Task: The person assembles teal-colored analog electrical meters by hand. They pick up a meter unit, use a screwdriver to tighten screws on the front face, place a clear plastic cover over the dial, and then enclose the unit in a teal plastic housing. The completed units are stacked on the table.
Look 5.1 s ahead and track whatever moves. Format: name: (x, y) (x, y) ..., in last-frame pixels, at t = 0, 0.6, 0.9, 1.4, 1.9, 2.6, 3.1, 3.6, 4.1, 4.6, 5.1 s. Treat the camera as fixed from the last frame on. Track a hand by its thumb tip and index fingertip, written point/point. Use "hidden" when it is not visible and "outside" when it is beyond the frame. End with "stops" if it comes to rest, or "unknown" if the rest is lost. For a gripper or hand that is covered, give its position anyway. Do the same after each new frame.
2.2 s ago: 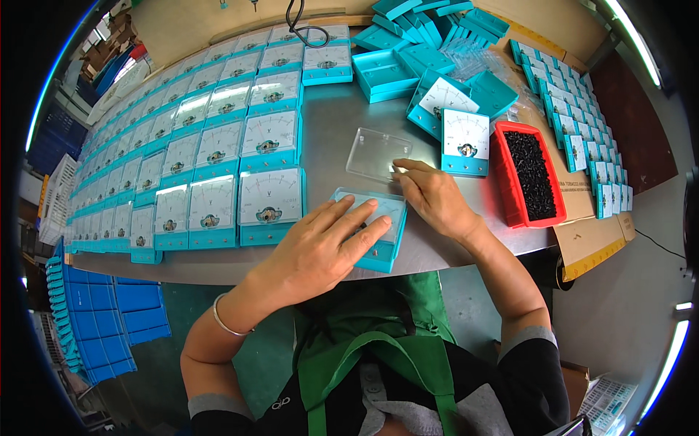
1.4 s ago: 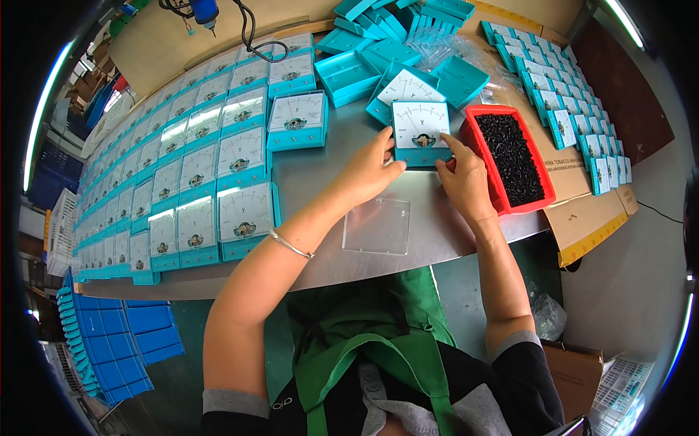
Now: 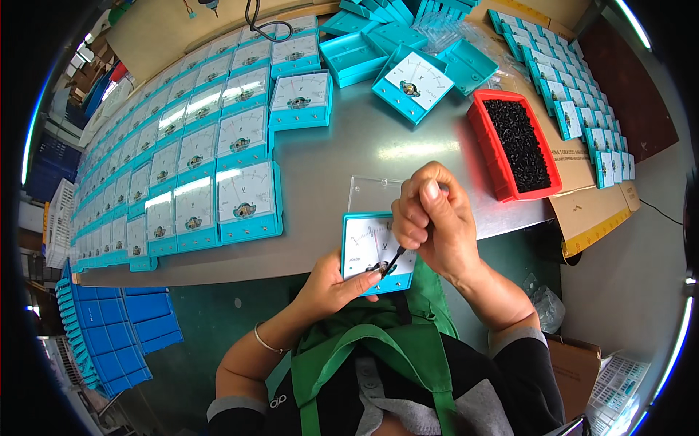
teal analog voltmeter: (377, 253) (379, 279) (388, 282) (411, 262) (392, 246) (405, 273) (407, 273) (407, 273) (403, 276) (326, 236) (369, 236)
clear plastic dial cover: (377, 196) (362, 199) (363, 181) (391, 178) (393, 183) (392, 196) (385, 200) (390, 200) (389, 200) (396, 200) (369, 216)
small screwdriver: (406, 242) (438, 192) hidden hidden hidden (437, 218) (432, 211) (425, 202) (416, 198) (429, 206) (422, 225)
small black screw: hidden hidden hidden hidden (512, 154) (391, 225) (393, 223) (394, 220) (390, 219) (399, 219) (370, 242)
left hand: (378, 276)/(378, 256) (365, 300)/(372, 275) (370, 298)/(382, 280) (396, 283)/(407, 251) (378, 268)/(387, 229) (395, 292)/(407, 261) (391, 294)/(403, 268) (388, 292)/(403, 264) (384, 293)/(403, 265) (330, 256)/(333, 234) (316, 224)/(360, 221)
right hand: (440, 172)/(422, 187) (388, 211)/(393, 167) (392, 208)/(395, 185) (513, 161)/(514, 156) (518, 154)/(514, 147) (403, 229)/(403, 221) (399, 224)/(402, 203) (414, 169)/(407, 164) (398, 176)/(390, 172) (421, 224)/(410, 181) (395, 256)/(387, 209)

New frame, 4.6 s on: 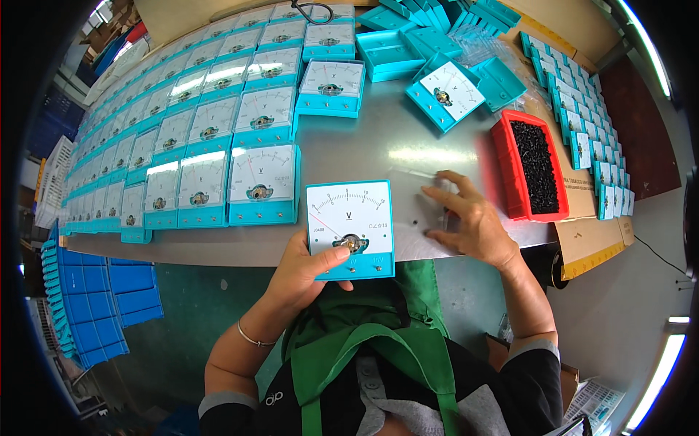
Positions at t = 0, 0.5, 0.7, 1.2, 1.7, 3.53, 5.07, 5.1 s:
teal analog voltmeter: (351, 230) (392, 236) (392, 239) (385, 235) (397, 240) (358, 209) (372, 238) (376, 238)
clear plastic dial cover: (419, 203) (402, 217) (399, 223) (386, 221) (400, 228) (339, 196) (355, 223) (360, 224)
small screwdriver: (447, 214) (442, 231) (441, 234) hidden hidden (462, 109) (430, 240) (430, 240)
teal plastic housing: hidden hidden hidden hidden hidden (442, 146) (402, 225) (403, 228)
small black screw: (416, 222) (390, 242) (389, 246) (384, 247) (391, 257) hidden hidden hidden
left hand: (347, 251)/(350, 228) (335, 216)/(378, 219) (335, 217)/(379, 221) (364, 239)/(384, 231) (377, 259)/(388, 239) (359, 250)/(342, 158) (383, 259)/(355, 175) (389, 265)/(357, 176)
right hand: (436, 230)/(433, 186) (413, 259)/(410, 211) (413, 261)/(409, 216) (408, 264)/(400, 218) (403, 262)/(397, 254) (442, 118)/(444, 114) (408, 273)/(396, 190) (404, 278)/(397, 192)

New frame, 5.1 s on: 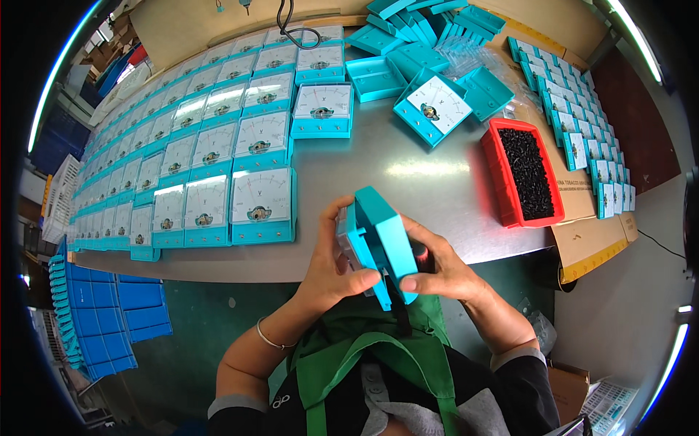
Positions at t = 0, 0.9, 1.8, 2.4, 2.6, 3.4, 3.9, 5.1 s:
teal analog voltmeter: (363, 253) (348, 220) (321, 137) stops
teal analog voltmeter: (434, 110) (434, 110) (421, 129) (375, 214) (370, 219) (401, 240) (389, 226) (440, 284)
clear plastic dial cover: (345, 240) (347, 207) (321, 128) stops
clear plastic dial cover: hidden hidden hidden hidden hidden hidden (444, 88) (437, 220)
small screwdriver: (421, 253) hidden (440, 140) (428, 202) (408, 205) (428, 214) hidden hidden
teal plastic housing: (389, 242) (349, 228) (323, 150) stops
teal plastic housing: (422, 84) (422, 84) (403, 116) (392, 156) stops
teal plastic housing: (486, 93) (486, 93) (486, 93) (486, 93) (486, 93) (486, 93) (485, 92) (470, 86)
left hand: (379, 278)/(349, 194) (356, 265)/(369, 221) (369, 193)/(362, 152) (372, 226)/(380, 213) (367, 229)/(377, 219) (393, 253)/(395, 247) (384, 251)/(386, 231) (415, 297)/(434, 278)
right hand: (396, 290)/(387, 208) (371, 182)/(379, 188) (416, 166)/(434, 101) (451, 158)/(436, 149) (443, 166)/(430, 157) (445, 160)/(434, 161) (447, 104)/(446, 102) (521, 191)/(522, 186)

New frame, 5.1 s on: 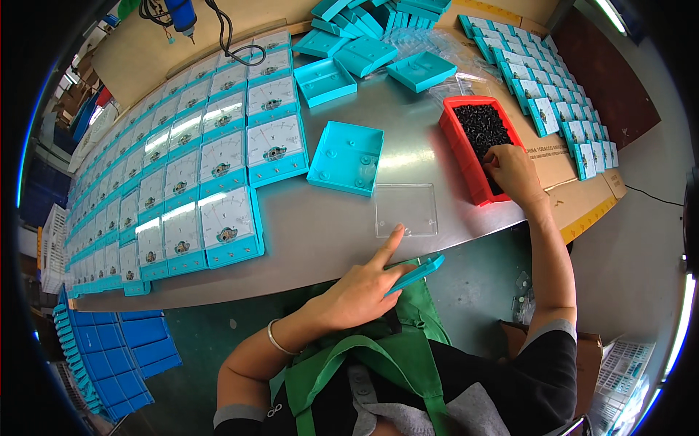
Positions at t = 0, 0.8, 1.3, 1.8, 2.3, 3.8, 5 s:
small screwdriver: hidden (493, 189) (430, 231) (426, 233) hidden (434, 236) (435, 216)
small black screw: hidden hidden (406, 234) (406, 259) hidden (410, 238) (402, 232)
right hand: (491, 167)/(492, 162) (473, 184)/(470, 181) (417, 238)/(413, 229) (416, 239)/(411, 229) (427, 262)/(420, 246) (419, 244)/(417, 236) (433, 191)/(425, 177)

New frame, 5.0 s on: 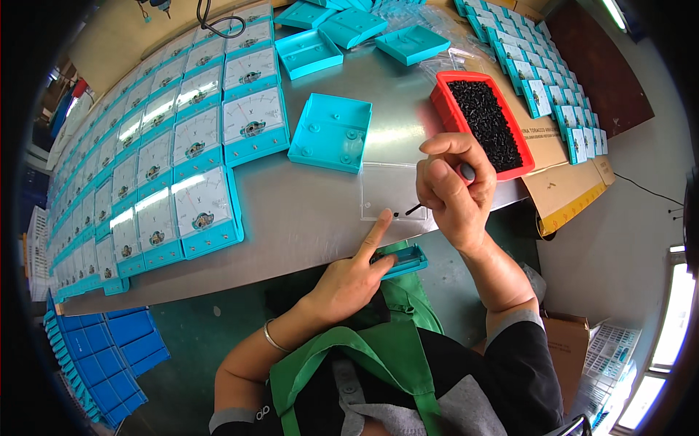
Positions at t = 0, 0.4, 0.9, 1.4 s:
teal analog voltmeter: (401, 262) (400, 263) (402, 262) (369, 277)
left hand: (373, 278)/(390, 262) (373, 279)/(389, 263) (375, 275)/(388, 265) (353, 298)/(359, 272)
right hand: (431, 168)/(421, 153) (423, 182)/(412, 171) (420, 180)/(412, 180) (417, 191)/(412, 164)

